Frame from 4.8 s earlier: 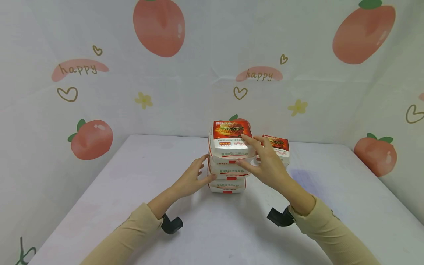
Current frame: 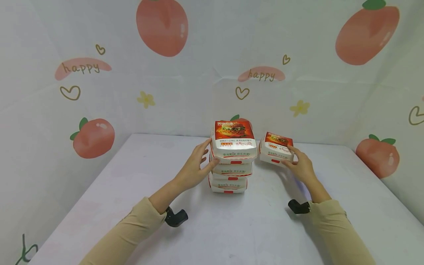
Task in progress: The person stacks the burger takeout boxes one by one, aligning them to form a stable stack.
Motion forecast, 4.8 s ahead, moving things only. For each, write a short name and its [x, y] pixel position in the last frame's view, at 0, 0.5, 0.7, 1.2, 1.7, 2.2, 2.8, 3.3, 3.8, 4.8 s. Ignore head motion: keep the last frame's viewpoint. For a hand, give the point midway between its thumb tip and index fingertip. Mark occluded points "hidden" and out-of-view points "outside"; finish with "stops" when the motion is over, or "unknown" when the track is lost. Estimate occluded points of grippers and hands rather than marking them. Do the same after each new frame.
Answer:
red and white burger box: [277, 149] [277, 144] [277, 143] [277, 140] [280, 135] [283, 128] [284, 119] [286, 112] [281, 108] [266, 109]
right hand: [285, 154] [286, 150] [287, 149] [287, 147] [290, 141] [293, 135] [296, 126] [298, 119] [293, 116] [278, 116]

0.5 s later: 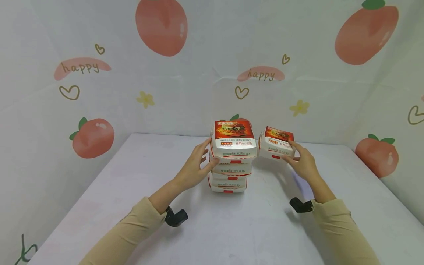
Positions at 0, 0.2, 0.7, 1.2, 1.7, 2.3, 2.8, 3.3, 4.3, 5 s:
red and white burger box: [277, 144] [277, 142] [277, 139] [279, 134] [282, 127] [284, 119] [285, 111] [280, 107] [265, 108] [254, 112]
right hand: [286, 149] [287, 148] [287, 146] [289, 140] [293, 134] [296, 126] [297, 118] [293, 115] [278, 116] [266, 119]

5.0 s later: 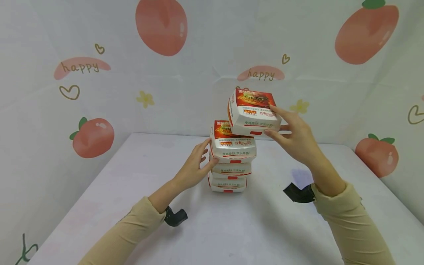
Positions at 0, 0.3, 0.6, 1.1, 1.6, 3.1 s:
red and white burger box: [254, 112] [249, 114] [244, 115] [241, 116] [238, 118] [237, 119]
right hand: [266, 118] [262, 120] [257, 121] [254, 121] [251, 122] [249, 123]

